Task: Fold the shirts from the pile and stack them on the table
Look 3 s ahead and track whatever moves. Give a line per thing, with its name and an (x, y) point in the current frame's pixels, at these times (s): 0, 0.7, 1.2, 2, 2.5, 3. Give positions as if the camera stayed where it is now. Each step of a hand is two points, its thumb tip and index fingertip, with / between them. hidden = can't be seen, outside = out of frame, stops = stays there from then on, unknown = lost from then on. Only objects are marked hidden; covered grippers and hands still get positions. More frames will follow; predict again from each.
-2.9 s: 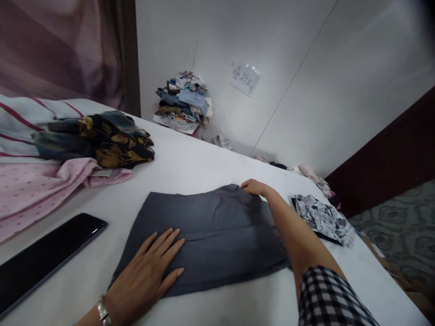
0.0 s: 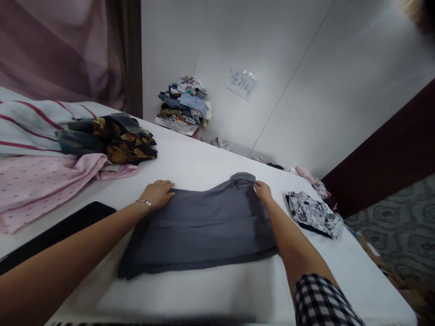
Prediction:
dark gray shirt: (204, 229) (202, 230) (207, 226) (212, 231) (213, 227) (213, 228)
left hand: (174, 191)/(175, 185) (172, 189)/(169, 190) (165, 187)/(171, 185) (168, 213)/(168, 213) (182, 226)/(180, 214) (178, 227)/(177, 215)
right hand: (256, 185)/(253, 182) (258, 170)/(256, 170) (277, 189)/(275, 187) (280, 231)/(277, 225) (276, 210)/(277, 212) (320, 204)/(314, 207)

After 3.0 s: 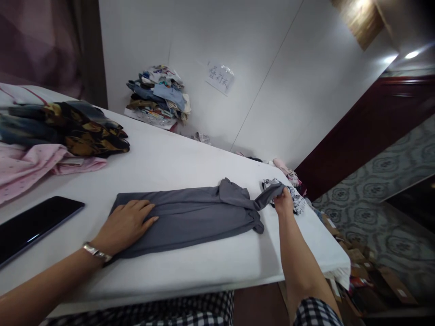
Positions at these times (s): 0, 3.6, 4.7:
dark gray shirt: (194, 217) (181, 214) (193, 216)
right hand: (285, 186)/(281, 189) (243, 179)/(241, 184) (237, 183)/(237, 185)

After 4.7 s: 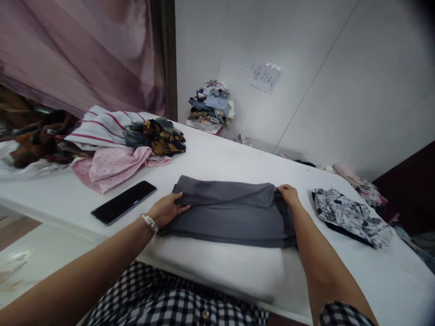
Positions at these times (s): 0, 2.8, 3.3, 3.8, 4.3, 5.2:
dark gray shirt: (228, 213) (228, 223) (226, 218) (225, 217) (224, 217) (221, 219)
left hand: (184, 192)/(187, 189) (214, 237)/(204, 239) (201, 196)/(197, 199) (195, 185)/(194, 187) (190, 184)/(190, 185) (202, 221)/(200, 223)
right hand: (277, 187)/(277, 189) (246, 189)/(241, 187) (245, 194)/(241, 194) (246, 192)/(243, 193) (249, 192)/(246, 191) (272, 192)/(268, 181)

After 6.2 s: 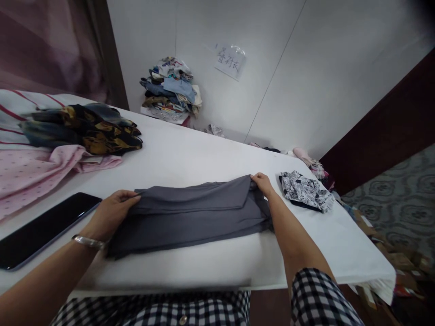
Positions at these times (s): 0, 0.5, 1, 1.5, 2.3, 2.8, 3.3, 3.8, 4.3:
dark gray shirt: (194, 216) (194, 214) (197, 215) (202, 213) (231, 211) (215, 216) (215, 215) (236, 215) (233, 210)
right hand: (250, 175)/(255, 181) (249, 178)/(249, 179) (220, 201)/(221, 189) (224, 203)/(222, 194) (272, 186)/(268, 183) (220, 213)/(217, 199) (237, 212)/(233, 195) (252, 213)/(255, 195) (251, 204)/(254, 198)

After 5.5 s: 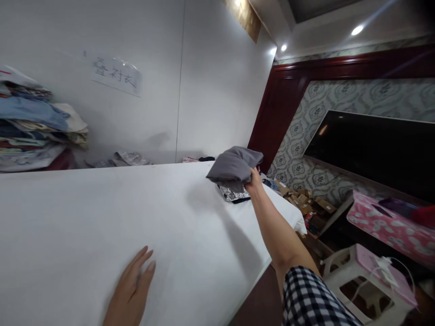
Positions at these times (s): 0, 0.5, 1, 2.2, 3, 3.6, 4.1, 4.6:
dark gray shirt: (233, 166) (240, 182) (244, 187) stops
blue and yellow plaid shirt: hidden hidden hidden hidden (30, 278) (127, 248) (78, 300) hidden
left hand: (151, 262)/(153, 252) (155, 268)/(155, 258) (163, 268)/(166, 258) unknown
right hand: (244, 168)/(243, 163) (244, 181)/(242, 182) (238, 202)/(240, 200) (127, 277)/(132, 273) (141, 246)/(129, 262) (198, 204)/(193, 204) (197, 209)/(192, 211) (177, 242)/(178, 228)

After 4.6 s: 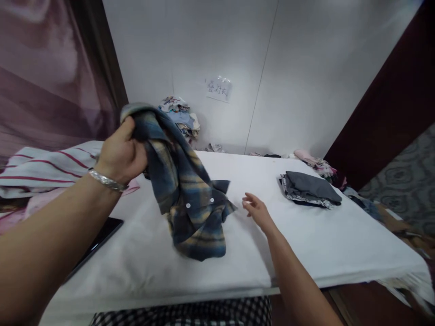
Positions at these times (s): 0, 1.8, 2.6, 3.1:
blue and yellow plaid shirt: (187, 190) (217, 198) (206, 194) (204, 194)
left hand: (131, 111)/(160, 116) (216, 166)/(213, 167) (196, 234)/(198, 234) (225, 228)/(226, 238)
right hand: (242, 204)/(242, 196) (274, 207)/(278, 195) (249, 222)/(252, 208) (228, 240)/(241, 212)

